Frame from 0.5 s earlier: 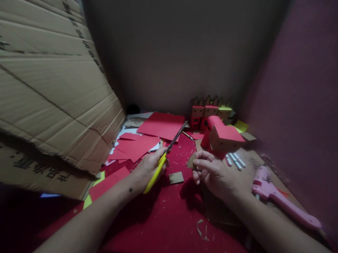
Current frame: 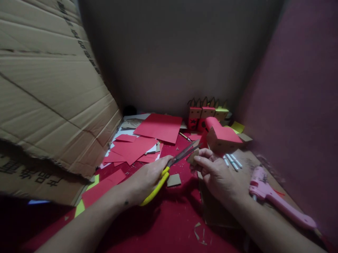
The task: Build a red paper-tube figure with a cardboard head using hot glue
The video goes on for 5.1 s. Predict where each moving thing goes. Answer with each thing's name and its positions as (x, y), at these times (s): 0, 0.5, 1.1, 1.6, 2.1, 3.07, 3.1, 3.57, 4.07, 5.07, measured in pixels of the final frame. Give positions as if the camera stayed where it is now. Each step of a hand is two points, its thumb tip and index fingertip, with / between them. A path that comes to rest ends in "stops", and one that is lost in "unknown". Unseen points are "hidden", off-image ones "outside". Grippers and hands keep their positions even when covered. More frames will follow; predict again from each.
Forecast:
yellow-handled scissors: (167, 169) (168, 169) (169, 170) (168, 170) (167, 170) (162, 161) (162, 161) (163, 161) (163, 161) (162, 158)
small brown cardboard piece: (193, 157) (192, 157) (192, 159) (191, 160) (190, 160) (188, 163) (188, 163) (188, 164) (189, 166) (186, 171)
left hand: (169, 173)/(176, 167) (169, 176)/(174, 171) (170, 177)/(175, 172) (167, 177)/(171, 175) (167, 176)/(168, 176) (165, 167)/(165, 168) (165, 167)/(166, 168) (164, 167)/(167, 168) (164, 168)/(167, 168) (164, 167)/(167, 163)
right hand: (194, 158)/(198, 159) (194, 156)/(197, 157) (193, 158)/(196, 160) (192, 159)/(196, 158) (192, 159)/(194, 158) (191, 161)/(196, 161) (190, 161)/(195, 161) (189, 164)/(194, 162) (192, 167)/(196, 164) (187, 169)/(192, 168)

